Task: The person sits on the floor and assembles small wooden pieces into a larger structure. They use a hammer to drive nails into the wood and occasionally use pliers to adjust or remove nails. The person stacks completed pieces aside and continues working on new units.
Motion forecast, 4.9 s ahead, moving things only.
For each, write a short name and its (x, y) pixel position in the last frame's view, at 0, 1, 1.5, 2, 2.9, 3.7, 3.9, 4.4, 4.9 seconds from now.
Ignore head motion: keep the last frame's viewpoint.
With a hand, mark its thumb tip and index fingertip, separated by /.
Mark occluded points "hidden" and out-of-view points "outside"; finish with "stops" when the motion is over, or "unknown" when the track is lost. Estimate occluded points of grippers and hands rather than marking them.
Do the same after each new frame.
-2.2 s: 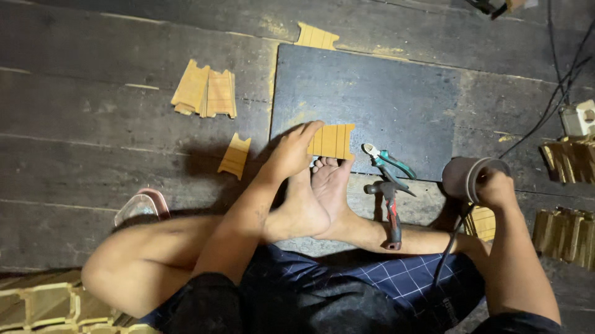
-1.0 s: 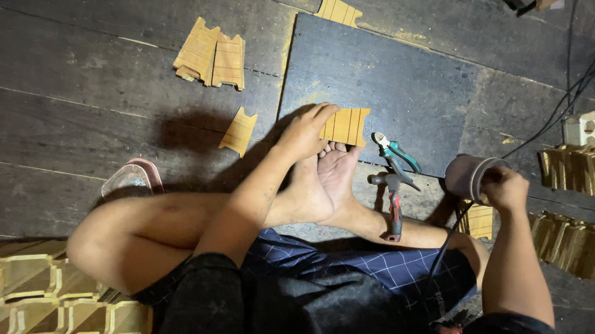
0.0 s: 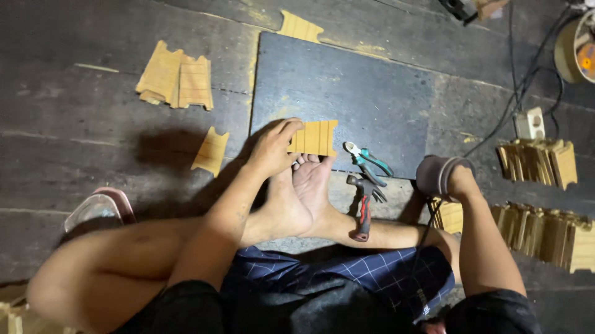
red and black claw hammer: (363, 204) (363, 204) (363, 204) (363, 204) (364, 203) (319, 167) (318, 167) (321, 164) (310, 172)
left hand: (296, 155)/(303, 128) (295, 158)/(302, 130) (296, 157)/(302, 134) (300, 155)/(299, 139) (296, 157)/(297, 137) (295, 154)/(295, 137) (293, 153)/(294, 137) (291, 151)/(302, 124) (289, 158)/(297, 134)
right hand: (446, 176)/(446, 172) (459, 177)/(459, 176) (388, 155)/(392, 153) (304, 151)/(310, 148) (353, 219)/(372, 215) (323, 191)/(321, 169) (324, 191)/(321, 162) (326, 189)/(327, 165) (317, 189)/(311, 163)

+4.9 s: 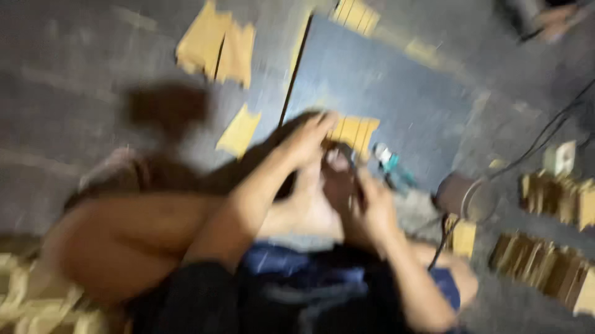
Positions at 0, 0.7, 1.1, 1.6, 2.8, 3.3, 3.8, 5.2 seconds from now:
red and black claw hammer: (351, 172) (364, 182) (412, 216) (403, 222) (403, 222) (403, 222) (403, 222) (381, 203)
left hand: (319, 149)/(335, 126) (325, 146)/(335, 119) (350, 155)/(364, 114) (352, 159)/(372, 117) (321, 145)/(331, 132) (328, 147)/(336, 129) (327, 148)/(329, 136) (324, 146)/(317, 140)
right hand: (350, 189)/(351, 161) (361, 196)/(366, 175) (398, 224)/(410, 200) (476, 194)/(476, 188) (495, 201)/(497, 203) (422, 173)/(430, 172) (345, 147)/(354, 148) (376, 226)/(393, 192)

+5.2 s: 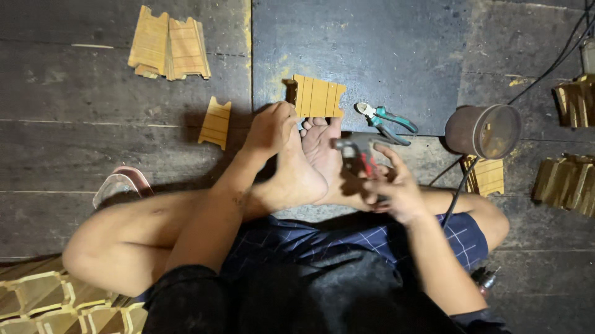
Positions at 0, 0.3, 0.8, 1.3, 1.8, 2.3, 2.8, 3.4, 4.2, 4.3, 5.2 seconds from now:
notched wooden box assembly: (317, 96) (317, 99) (320, 99) (318, 101) (317, 96) (316, 92) (313, 98) (308, 95) (324, 105) stops
red and black claw hammer: (366, 163) (351, 150) (328, 138) (327, 141) (325, 133) (330, 128) (330, 132) (399, 163) (380, 179) stops
left hand: (298, 121)/(292, 116) (299, 121)/(291, 117) (299, 122)/(295, 114) (296, 121)/(293, 114) (295, 123)/(290, 122) (297, 122)/(291, 117) (295, 118)/(292, 110) (319, 71)/(304, 49) (325, 133)/(332, 89) (324, 132)/(331, 93) (318, 124)/(329, 102)
right hand: (363, 188)/(377, 148) (338, 174)/(358, 142) (320, 158)/(328, 147) (322, 156)/(327, 152) (322, 156)/(326, 151) (326, 159)/(330, 145) (325, 156)/(327, 143) (386, 176)/(399, 150) (485, 123)/(483, 118) (477, 131)/(474, 126) (487, 135)/(495, 136)

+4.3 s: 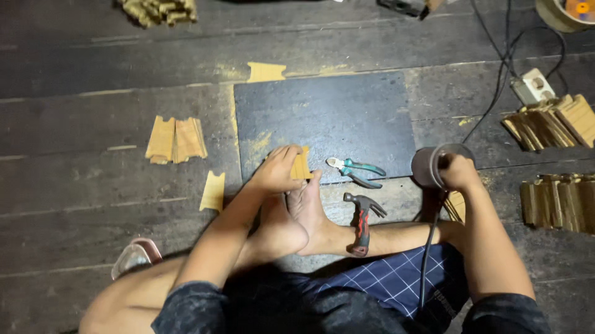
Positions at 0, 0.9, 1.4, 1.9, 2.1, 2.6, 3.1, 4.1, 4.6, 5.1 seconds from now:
red and black claw hammer: (362, 221) (362, 221) (362, 221) (362, 221) (362, 221) (362, 221) (362, 221) (321, 188) (331, 185) (344, 190)
left hand: (301, 185)/(302, 153) (296, 179)/(300, 160) (295, 177)/(297, 162) (300, 178)/(291, 156) (300, 179)/(290, 157) (297, 178)/(289, 158) (299, 180)/(288, 161) (293, 178)/(291, 157) stops
right hand: (445, 165)/(442, 161) (452, 167)/(459, 167) (418, 166)/(403, 156) (304, 175)/(306, 169) (303, 176)/(304, 171) (298, 178)/(299, 174) (325, 191)/(340, 183) (319, 205)/(324, 195) (326, 205)/(329, 195) (332, 211)/(335, 206)

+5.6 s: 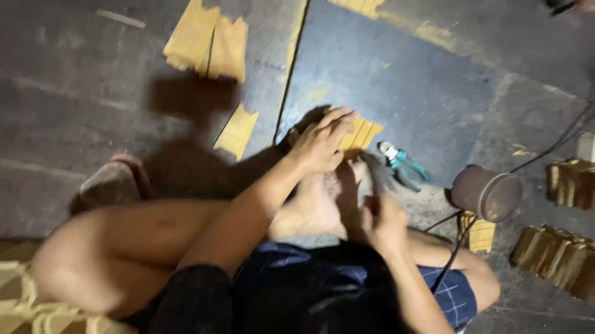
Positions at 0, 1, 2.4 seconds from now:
notched wooden box assembly: (359, 134) (359, 133) (397, 142)
red and black claw hammer: (377, 183) (373, 181) (398, 218)
left hand: (340, 156)/(350, 132) (333, 148)/(353, 114) (382, 163)/(409, 118)
right hand: (367, 199)/(376, 196) (367, 203)/(374, 194) (385, 235)/(399, 210)

